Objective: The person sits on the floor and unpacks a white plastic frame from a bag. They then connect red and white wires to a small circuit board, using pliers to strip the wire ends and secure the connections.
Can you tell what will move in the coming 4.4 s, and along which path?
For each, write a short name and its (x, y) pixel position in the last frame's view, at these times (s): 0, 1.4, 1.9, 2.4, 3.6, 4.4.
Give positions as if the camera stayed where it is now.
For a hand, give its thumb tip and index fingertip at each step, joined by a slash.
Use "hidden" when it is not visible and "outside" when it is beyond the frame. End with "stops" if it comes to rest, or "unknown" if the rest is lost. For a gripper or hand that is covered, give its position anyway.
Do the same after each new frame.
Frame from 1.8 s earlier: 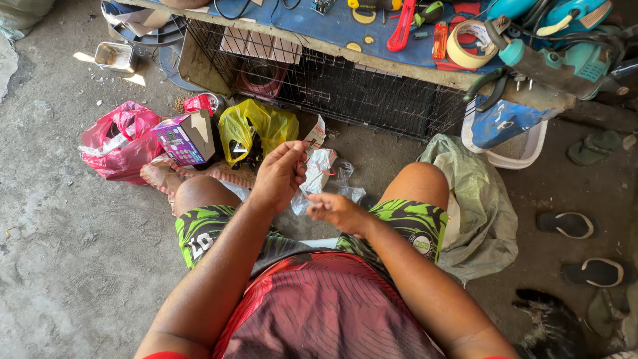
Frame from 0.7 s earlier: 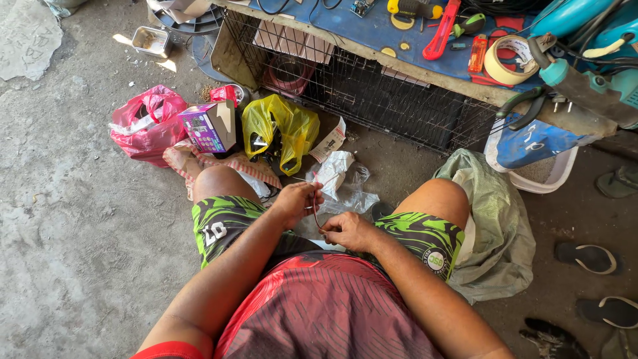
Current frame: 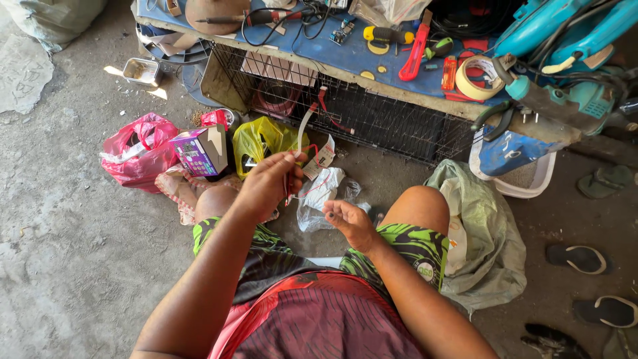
long red and white wire harness: (302, 135) (325, 123) (336, 131) (341, 138) (272, 153) (274, 154)
red and white striped bag: (191, 194) (191, 194) (191, 194) (191, 194) (235, 194) (229, 187)
left hand: (290, 156)/(304, 158) (294, 136)/(298, 138) (295, 129)/(298, 130) (236, 140)/(243, 138) (248, 210)/(247, 206) (233, 198)/(219, 197)
right hand: (328, 214)/(324, 204) (322, 125)/(315, 127) (330, 137)/(326, 133) (336, 146)/(331, 141) (272, 176)/(275, 158) (277, 176)/(280, 157)

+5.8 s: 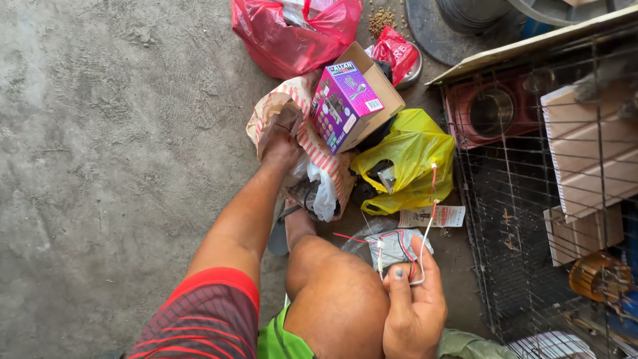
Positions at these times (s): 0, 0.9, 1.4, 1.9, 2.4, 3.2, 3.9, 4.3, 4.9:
long red and white wire harness: (411, 254) (396, 234) (394, 222) (401, 215) (464, 269) outside outside outside outside
white plastic frame with red lead: hidden hidden hidden (284, 148) (389, 213) outside outside outside outside
clear plastic bag: hidden hidden hidden (285, 139) (393, 197) outside outside outside outside
red and white striped bag: (302, 140) (298, 124) (308, 120) (283, 128) stops
left hand: (296, 145)/(291, 138) (301, 117)/(291, 104) (299, 119)/(289, 120) (260, 147)/(273, 127) (336, 215)/(371, 185) outside outside outside outside
right hand: (397, 272)/(415, 241) (378, 273)/(402, 242) (376, 260)/(398, 231) (385, 231)/(402, 206) (458, 280)/(455, 260) outside outside outside outside

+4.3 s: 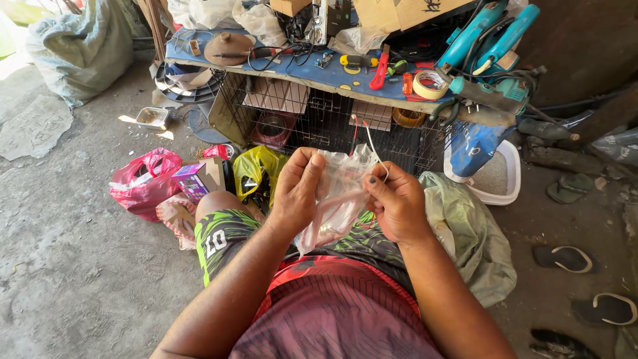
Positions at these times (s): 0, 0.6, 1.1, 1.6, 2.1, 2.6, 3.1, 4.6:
long red and white wire harness: (371, 146) (364, 154) (342, 169) (340, 172) (338, 172) (334, 170) (381, 171) (387, 261)
white plastic frame with red lead: (331, 214) (351, 211) (341, 224) (336, 214) (330, 208) (342, 207) (366, 209) (339, 202)
clear plastic bag: (334, 194) (350, 201) (342, 212) (336, 203) (332, 203) (342, 202) (376, 206) (355, 204)
left hand: (319, 156)/(326, 162) (336, 179)/(339, 183) (351, 202)/(348, 197) (328, 192)/(320, 182) (328, 184)/(323, 180) (300, 196)/(302, 212) (342, 214)/(335, 185) (308, 201)/(309, 163)
right hand: (371, 181)/(372, 181) (368, 183)/(369, 183) (353, 188)/(354, 197) (353, 186)/(357, 192) (355, 193)/(360, 186) (352, 183)/(344, 182) (416, 194)/(408, 190) (395, 218)/(390, 220)

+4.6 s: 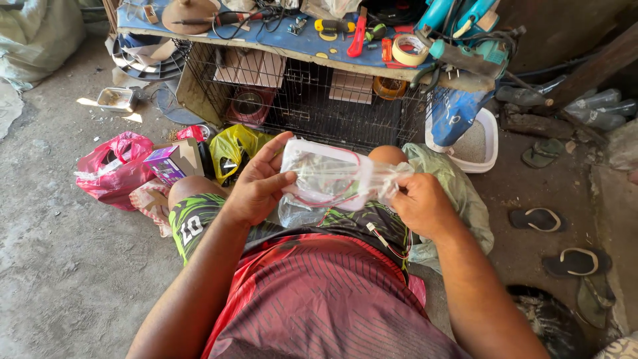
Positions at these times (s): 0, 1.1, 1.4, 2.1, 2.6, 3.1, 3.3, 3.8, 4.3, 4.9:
white plastic frame with red lead: (324, 175) (324, 164) (318, 178) (350, 175) (361, 181) (422, 164) (423, 164) (378, 165) (356, 156) (370, 136)
clear plastic bag: (341, 177) (331, 164) (330, 177) (326, 185) (309, 187) (284, 164) (275, 184) (304, 210) stops
small clear packet of screws: hidden hidden hidden (346, 177) (357, 181) (416, 165) (416, 164) (372, 169) (346, 160) (353, 148)
left hand: (291, 176)/(290, 135) (264, 149)/(275, 146) (273, 157)/(302, 157) (294, 172)/(314, 168) (281, 163)/(310, 167) (241, 160)/(239, 145) (231, 158)/(238, 152) (281, 181)/(242, 157) (326, 168)/(314, 157) (348, 132)/(351, 132)
right hand: (383, 188)/(378, 191) (363, 163)/(357, 162) (360, 175)/(351, 178) (393, 163)/(380, 167) (378, 183)/(376, 168) (440, 168)/(441, 162) (441, 169)/(438, 158) (397, 169)/(398, 162) (368, 162)/(372, 148) (382, 146)/(380, 143)

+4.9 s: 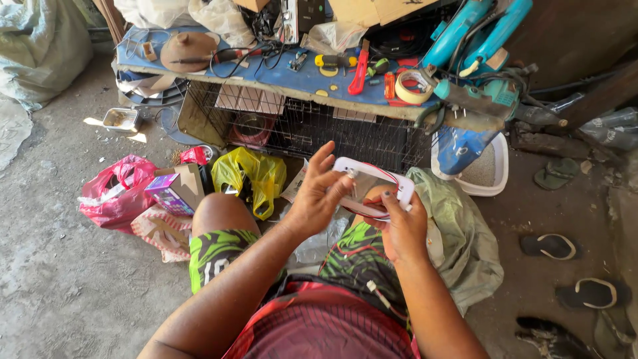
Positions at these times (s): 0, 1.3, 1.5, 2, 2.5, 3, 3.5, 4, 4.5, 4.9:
white plastic frame with red lead: (373, 189) (367, 150) (343, 156) (362, 116) (354, 64) (342, 72) stops
short red and black cable with white connectors: hidden hidden hidden (268, 146) (279, 180) (296, 176) (311, 158) (311, 160) (316, 172) (299, 164)
small clear packet of screws: (357, 185) (323, 83) stops
left hand: (350, 183)/(354, 180) (344, 152)/(351, 148) (313, 142)/(326, 142) (221, 125)/(230, 125) (256, 156)/(265, 155) (284, 147)/(293, 143) (281, 131)/(288, 125) (278, 130)/(286, 124) (301, 143)/(311, 143) (305, 151)/(312, 157)
right hand: (386, 192)/(385, 187) (410, 170)/(400, 160) (382, 175)/(375, 169) (397, 142)/(396, 133) (375, 89)/(380, 78) (309, 191)/(308, 183) (347, 187)/(341, 179) (358, 181)/(358, 166) (348, 162)/(347, 153) (357, 96)/(360, 95)

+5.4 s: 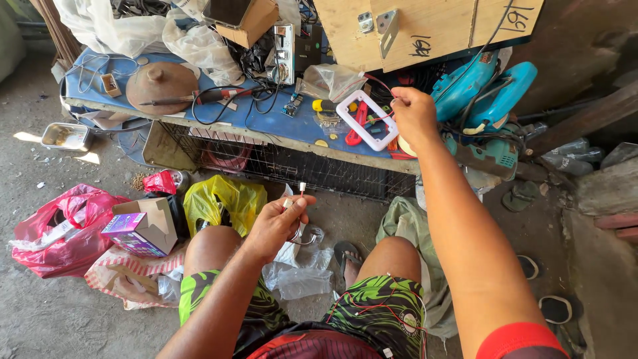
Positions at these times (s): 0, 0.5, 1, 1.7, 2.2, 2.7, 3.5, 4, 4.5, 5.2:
white plastic frame with red lead: (368, 120) (367, 141) (364, 142) (360, 140) (379, 108) (359, 184) (333, 220) (337, 233) (315, 227) (338, 220)
short red and black cable with white connectors: (304, 221) (324, 149) (324, 150) (294, 201) (275, 212) (298, 240) (306, 233) (311, 235) hidden hidden
left hand: (302, 203)/(313, 201) (327, 150)/(331, 145) (331, 151)/(331, 142) (289, 173)/(300, 169) (274, 200)/(277, 192) (294, 217)/(303, 213) (323, 233)/(321, 218) (324, 239)/(331, 233) (315, 227)/(319, 217) (330, 211)/(338, 205)
right hand: (394, 102)/(393, 93) (389, 122)/(387, 121) (377, 131)/(375, 128) (369, 163)/(369, 149) (395, 126)/(391, 125) (387, 195)/(372, 191) (362, 234)/(348, 224) (338, 233)/(339, 224) (334, 221)/(330, 216) (373, 228)/(367, 217)

